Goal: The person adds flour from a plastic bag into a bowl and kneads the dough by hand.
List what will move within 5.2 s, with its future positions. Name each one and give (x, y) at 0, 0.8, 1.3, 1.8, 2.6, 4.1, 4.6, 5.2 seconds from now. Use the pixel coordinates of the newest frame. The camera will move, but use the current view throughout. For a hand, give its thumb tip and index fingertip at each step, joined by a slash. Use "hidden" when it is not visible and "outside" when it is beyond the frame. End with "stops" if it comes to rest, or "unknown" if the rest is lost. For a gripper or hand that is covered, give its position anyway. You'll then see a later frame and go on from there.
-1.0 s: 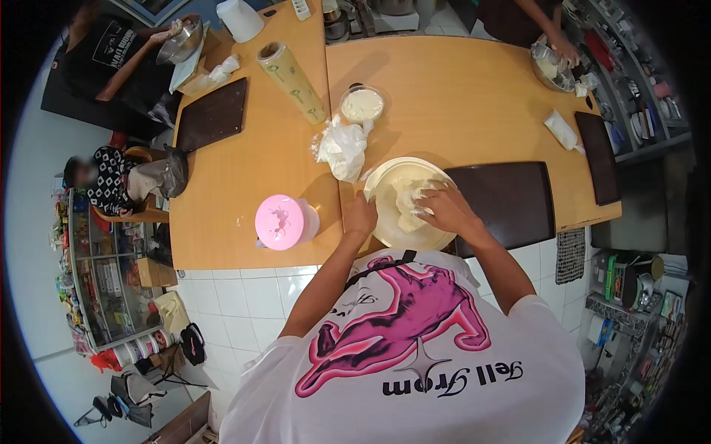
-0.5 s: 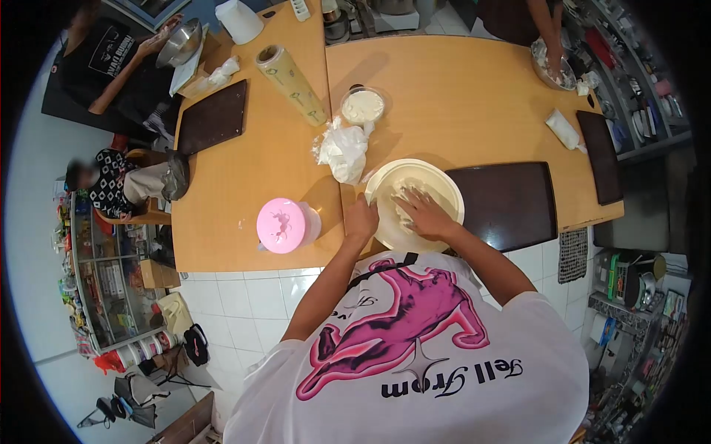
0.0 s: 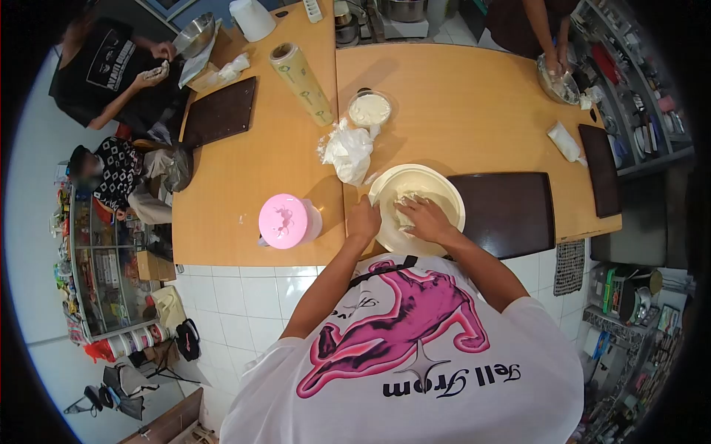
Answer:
right hand: (404, 233)/(396, 205) (409, 207)/(410, 192) (410, 232)/(401, 208) (424, 223)/(421, 206) (412, 230)/(411, 194) (420, 226)/(418, 200) (415, 211)/(416, 188) (429, 232)/(418, 219)

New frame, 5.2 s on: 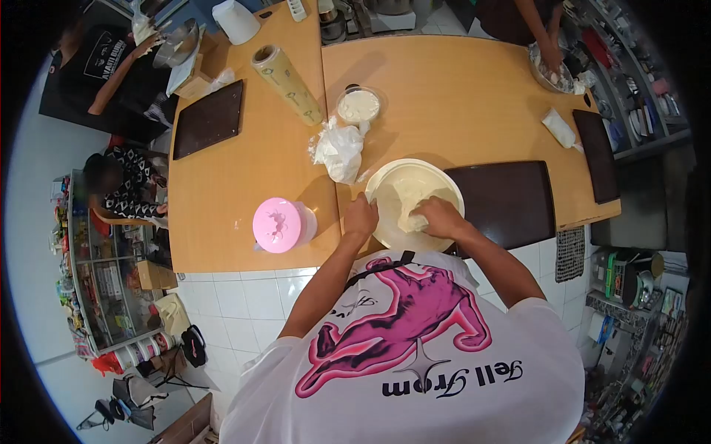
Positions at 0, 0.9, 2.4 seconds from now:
left hand: (374, 201)/(363, 202) (370, 200)/(360, 200) (373, 202)/(361, 181)
right hand: (425, 227)/(413, 215) (417, 222)/(415, 208) (409, 205)/(419, 186)

